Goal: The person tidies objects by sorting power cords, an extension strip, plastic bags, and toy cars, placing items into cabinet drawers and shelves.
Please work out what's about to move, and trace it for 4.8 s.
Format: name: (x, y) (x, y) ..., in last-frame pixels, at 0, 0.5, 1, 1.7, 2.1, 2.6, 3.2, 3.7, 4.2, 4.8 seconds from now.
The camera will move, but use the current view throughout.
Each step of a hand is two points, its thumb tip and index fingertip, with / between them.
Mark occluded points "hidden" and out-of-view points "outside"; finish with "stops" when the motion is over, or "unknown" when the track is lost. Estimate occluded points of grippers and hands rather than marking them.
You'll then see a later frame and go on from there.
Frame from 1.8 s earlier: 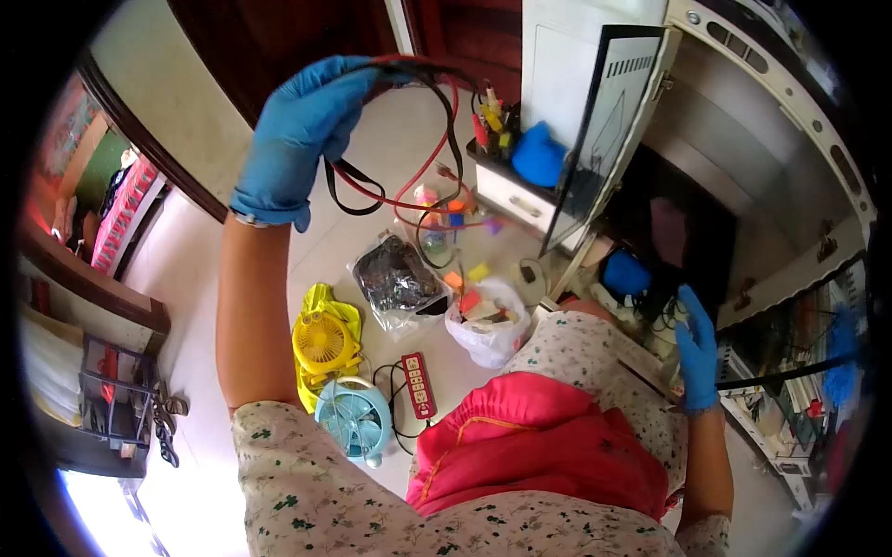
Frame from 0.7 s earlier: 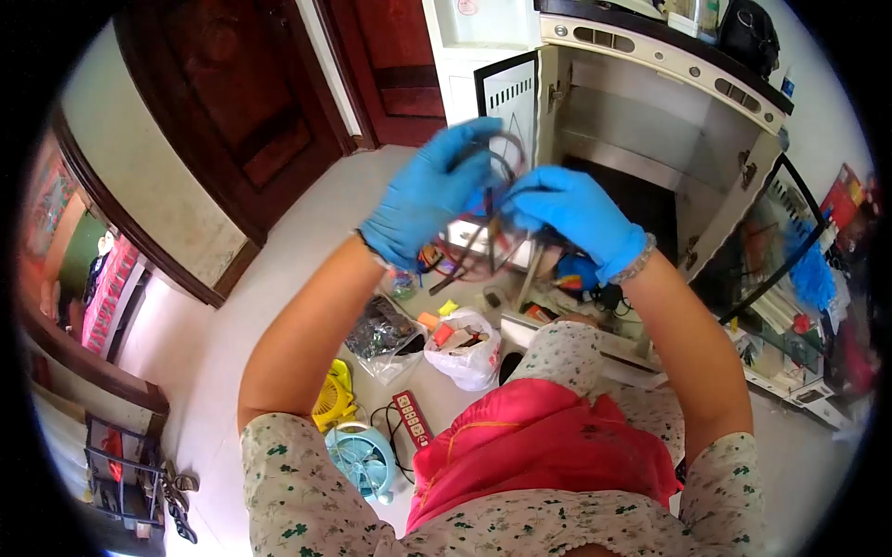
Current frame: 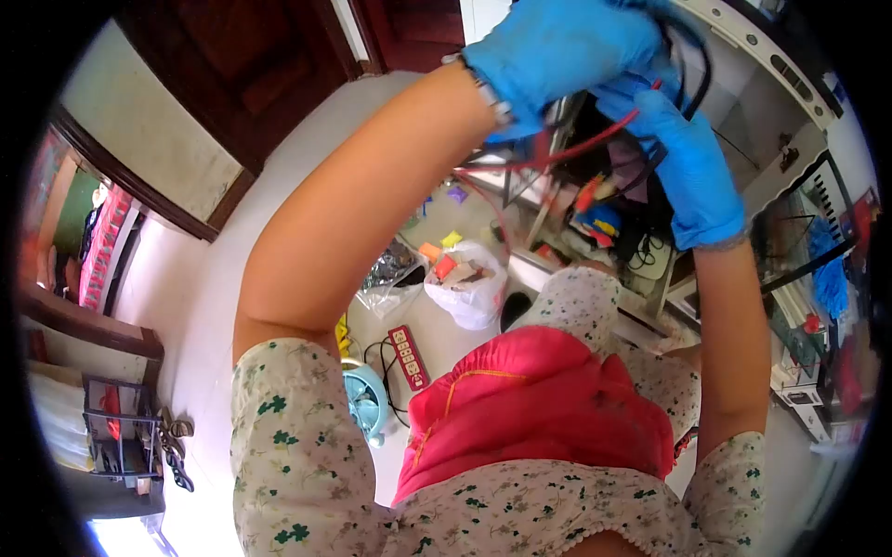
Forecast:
bundle of red and black cables: (627, 118) (616, 132) (700, 171) (726, 200) (709, 190) (696, 208) (696, 222) (708, 245) (721, 238) (729, 232)
small red clay packet: (443, 266) (443, 266) (443, 266) (449, 260) (441, 254) (420, 235) stops
clear plastic ruler: hidden hidden hidden hidden hidden (497, 200) (497, 200) (496, 197) (489, 201) (382, 126)
black power adapter with cord: (498, 233) (498, 233) (498, 233) (498, 233) (498, 233) (498, 233) (498, 233) (498, 233) (489, 232) (538, 229)
left hand: (673, 45)/(697, 41) (641, 59)/(665, 30) (422, 83)/(445, 65) (450, 267)/(439, 260) (443, 257)/(435, 252) (488, 231)/(485, 222) (477, 237)/(475, 235) (520, 224)/(511, 229) (514, 242)/(507, 243) (433, 194)/(440, 188)
right hand: (638, 99)/(616, 71) (565, 167)/(540, 168) (750, 127)/(737, 112) (725, 188)/(721, 192) (705, 184)/(700, 188) (701, 183)/(695, 188) (706, 198)/(698, 202) (720, 212)/(715, 221) (732, 216)/(722, 215) (735, 227)/(726, 235)

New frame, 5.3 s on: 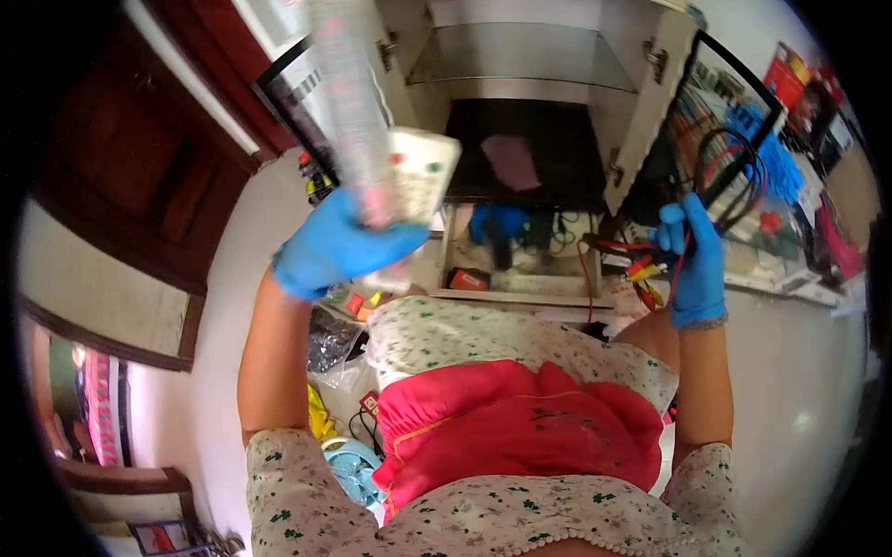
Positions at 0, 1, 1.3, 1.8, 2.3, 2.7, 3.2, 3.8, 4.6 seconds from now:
bundle of red and black cables: (694, 216) (703, 217) (698, 214) (697, 212) (672, 216) (682, 201) (639, 220) (637, 208) (538, 228)
white remote control: (411, 195) (562, 236) (556, 257) stops
clear plastic ruler: (355, 132) (578, 198) (572, 206) (564, 200) (664, 179) (651, 192) (560, 164) (653, 241) (449, 108)
black power adapter with cord: (502, 255) (639, 221) (639, 221) (639, 221) hidden hidden hidden hidden hidden
left hand: (396, 246)/(399, 201) (567, 245)/(555, 246) (561, 254)/(548, 259) (547, 241)/(540, 240) (588, 221)/(598, 239) (556, 224)/(570, 232) (506, 189)/(529, 176) (586, 300)/(583, 316) (456, 148)/(463, 137)
right hand: (700, 206)/(677, 222) (680, 217)/(670, 225) (678, 213)/(665, 224) (675, 214)/(662, 222) (658, 215)/(645, 224) (660, 194)/(641, 201) (631, 214)/(614, 227) (617, 222)/(604, 219) (557, 238)/(561, 233)

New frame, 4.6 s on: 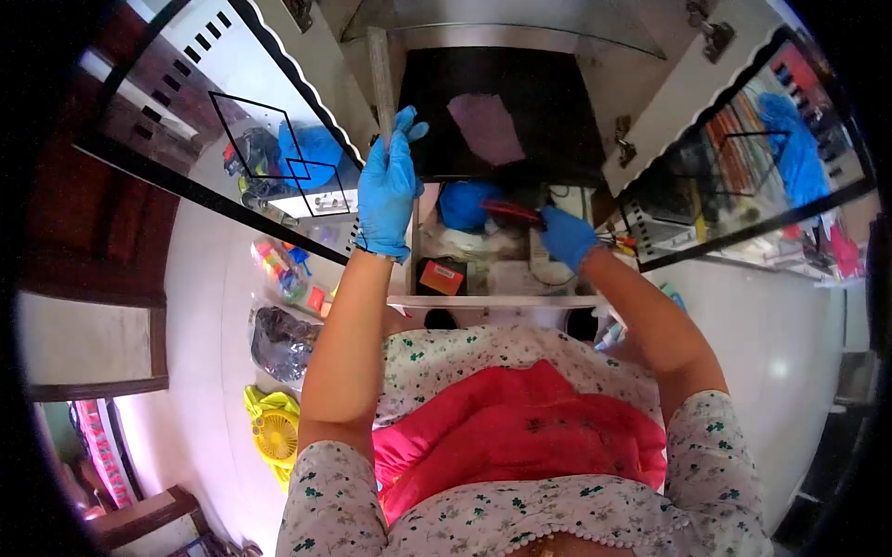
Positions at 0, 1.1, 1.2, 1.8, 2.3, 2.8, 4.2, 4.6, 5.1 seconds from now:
bundle of red and black cables: (519, 213) (477, 222) (477, 222) (468, 228) hidden hidden hidden hidden hidden
clear plastic ruler: (382, 104) (378, 93) (382, 93) (407, 98) (537, 211) (723, 324) (731, 246) (720, 239) hidden
left hand: (405, 138)/(414, 118) (395, 140)/(414, 122) (395, 141)/(415, 122) (422, 142)/(438, 129) (491, 242)/(508, 259) (567, 267)/(574, 273) (570, 245)/(556, 249) (574, 246)/(559, 248) (577, 183)/(586, 187)
right hand: (543, 227)/(546, 218) (479, 183)/(474, 189) (488, 181)/(480, 188) (478, 242)/(475, 214) (601, 177)/(575, 178) (752, 364)/(744, 360) (728, 264)/(724, 268) (716, 250)/(716, 250) (717, 313)/(709, 300)

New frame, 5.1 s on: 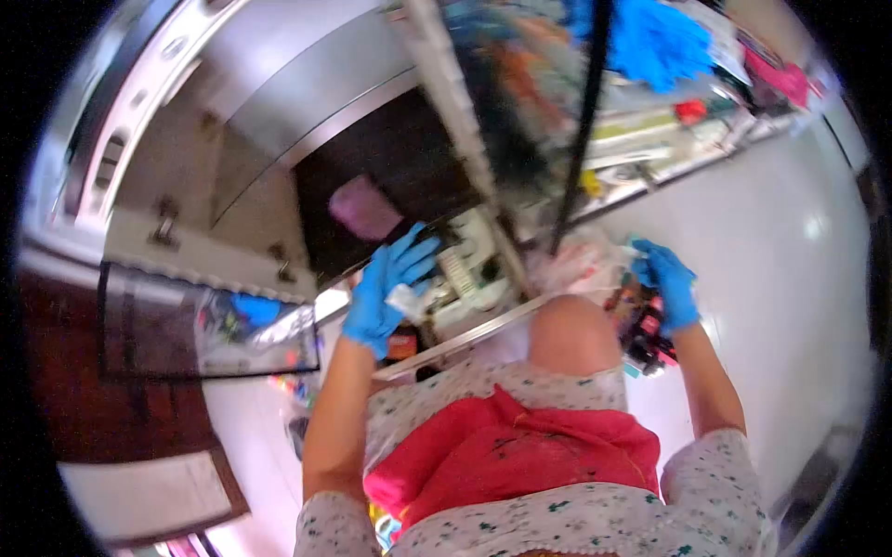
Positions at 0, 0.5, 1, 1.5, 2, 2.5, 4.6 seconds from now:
left hand: (386, 246)/(418, 232) (323, 257)/(359, 229) (305, 252)/(346, 227) (276, 265)/(316, 238) (311, 348)/(320, 311) (366, 454)/(360, 455) (349, 450)/(342, 449)
right hand: (649, 255)/(635, 246) (461, 276)/(445, 264) (491, 301)/(501, 300) (412, 319)/(419, 316) (440, 277)/(431, 267) (546, 224)/(536, 209) (520, 224)/(514, 223)

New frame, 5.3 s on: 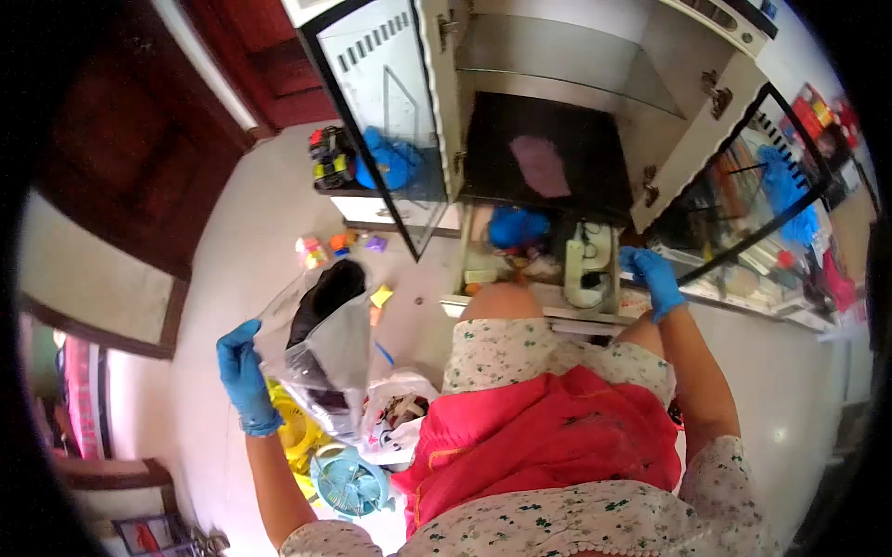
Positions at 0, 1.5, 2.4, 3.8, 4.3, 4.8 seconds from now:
clear zip bag of dark items: (323, 341) (461, 347) (673, 213) (583, 254) (611, 270) (616, 273)
left hand: (250, 353)/(252, 335) (607, 406)/(605, 398) (512, 296)/(541, 254) (521, 231)/(521, 210) (548, 241)/(550, 232) (540, 250)/(550, 239)
right hand: (638, 253)/(626, 250) (579, 329)/(558, 332) (728, 212)/(717, 193) (664, 216)/(651, 216) (720, 252)/(694, 261) (715, 277)/(726, 233)

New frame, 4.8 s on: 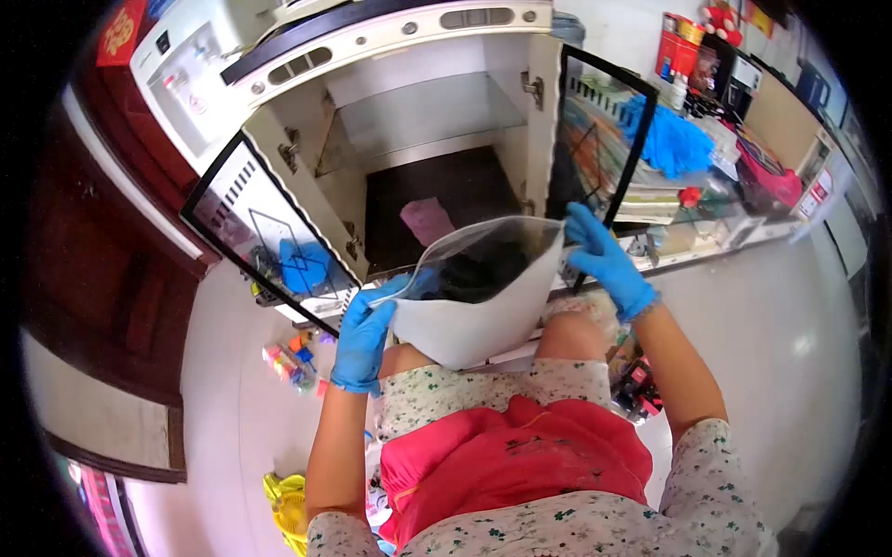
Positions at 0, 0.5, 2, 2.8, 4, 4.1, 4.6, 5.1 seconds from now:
clear zip bag of dark items: (477, 292) (479, 301) (469, 251) (419, 228) (406, 181) (407, 177) (399, 175) (400, 180)
left hand: (396, 298)/(401, 287) (366, 291)/(369, 286) (385, 281)/(408, 277) (419, 269)/(438, 265) (384, 198)/(399, 198) (382, 204)/(393, 207) (408, 204)/(412, 195) (445, 220)/(450, 206)
right hand: (584, 254)/(584, 209) (559, 254)/(558, 251) (558, 223)/(530, 230) (437, 307)/(420, 281) (479, 283)/(468, 253) (480, 283)/(469, 252) (476, 285)/(468, 256) (472, 290)/(463, 264)

